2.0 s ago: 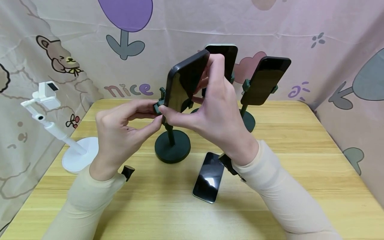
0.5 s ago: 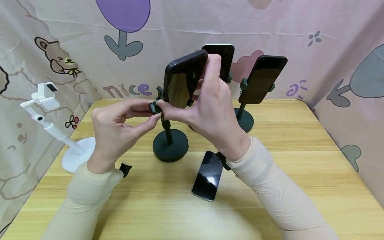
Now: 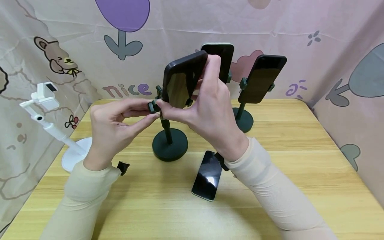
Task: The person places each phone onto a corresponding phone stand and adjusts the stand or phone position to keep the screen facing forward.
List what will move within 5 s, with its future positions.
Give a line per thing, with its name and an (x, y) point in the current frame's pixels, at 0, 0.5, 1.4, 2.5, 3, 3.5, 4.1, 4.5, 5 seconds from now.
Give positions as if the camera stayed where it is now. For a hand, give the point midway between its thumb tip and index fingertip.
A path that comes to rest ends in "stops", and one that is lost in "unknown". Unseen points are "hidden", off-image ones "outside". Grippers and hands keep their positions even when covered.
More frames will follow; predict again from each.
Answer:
black smartphone: (182, 81) (180, 79) (175, 82) (173, 90) (172, 92) stops
right hand: (172, 81) (172, 78) (166, 83) (160, 84) (161, 86) (167, 84) (165, 87) stops

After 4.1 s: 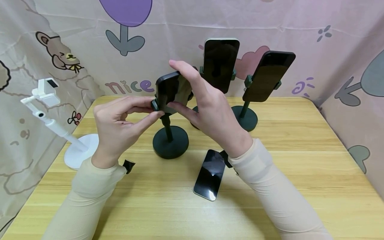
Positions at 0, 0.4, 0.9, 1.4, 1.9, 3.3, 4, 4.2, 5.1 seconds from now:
black smartphone: (174, 91) (174, 91) (174, 92) (175, 92) (175, 92) (164, 89) stops
right hand: (167, 84) (167, 85) (167, 86) (168, 85) (180, 109) (160, 122) (159, 122) (159, 121) (166, 124)

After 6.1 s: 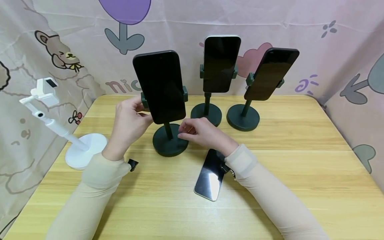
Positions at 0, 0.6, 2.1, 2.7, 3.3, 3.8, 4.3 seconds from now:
black smartphone: (162, 87) (161, 86) (154, 62) stops
dark green phone stand: (169, 131) (169, 130) (164, 107) stops
left hand: (155, 108) (154, 105) (148, 83) (149, 82) (149, 85) (149, 85) (148, 88)
right hand: (175, 135) (171, 137) (164, 120) (164, 124) (165, 127) (166, 129) (165, 131)

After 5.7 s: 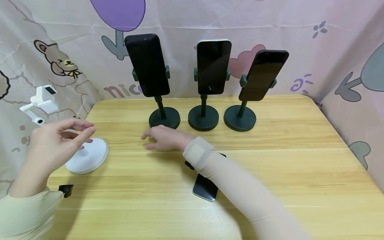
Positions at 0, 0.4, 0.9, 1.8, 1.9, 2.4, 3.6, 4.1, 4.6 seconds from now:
white phone stand: (42, 120) (42, 120) (64, 137) (66, 138) (67, 138) (80, 141) (109, 140) (120, 141) (131, 141)
left hand: (87, 129) (59, 138) (44, 134) (53, 134) (55, 135) (68, 137) (97, 138) (107, 139) (116, 140)
right hand: (138, 144) (132, 147) (123, 153) (115, 155) (114, 154) (107, 149) (111, 150) (120, 151) (130, 151)

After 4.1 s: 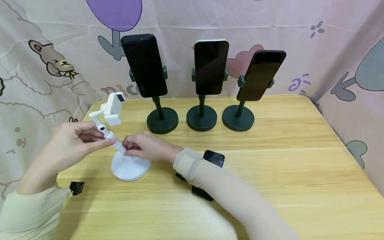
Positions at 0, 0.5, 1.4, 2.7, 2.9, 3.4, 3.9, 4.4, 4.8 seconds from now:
white phone stand: (117, 143) (128, 142) (144, 137) (149, 136) stops
smartphone with pale edges: (213, 161) (213, 161) (213, 161) (213, 161) (213, 161) (213, 161) (213, 161) (207, 176) (206, 174)
left hand: (104, 140) (113, 141) (132, 132) (137, 132) (136, 131) (133, 154) (157, 178) (172, 192) (180, 195)
right hand: (118, 153) (128, 153) (142, 147) (152, 150) (160, 156) (184, 166) (202, 164) (206, 161) (204, 160)

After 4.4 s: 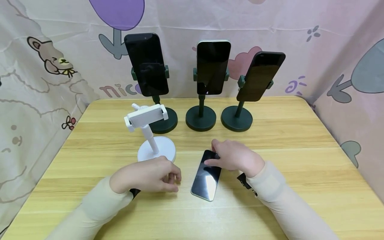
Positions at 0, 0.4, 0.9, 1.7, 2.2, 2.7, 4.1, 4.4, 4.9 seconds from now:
smartphone with pale edges: (207, 175) (205, 173) (203, 171) (204, 172) (204, 173) (199, 171) (193, 157) (192, 154) (191, 151)
left hand: (173, 191) (180, 194) (183, 195) (187, 197) (184, 193) (179, 188) (155, 173) (150, 172) (146, 168)
right hand: (206, 161) (204, 160) (195, 155) (193, 166) (192, 168) (187, 166) (183, 147) (182, 146) (181, 143)

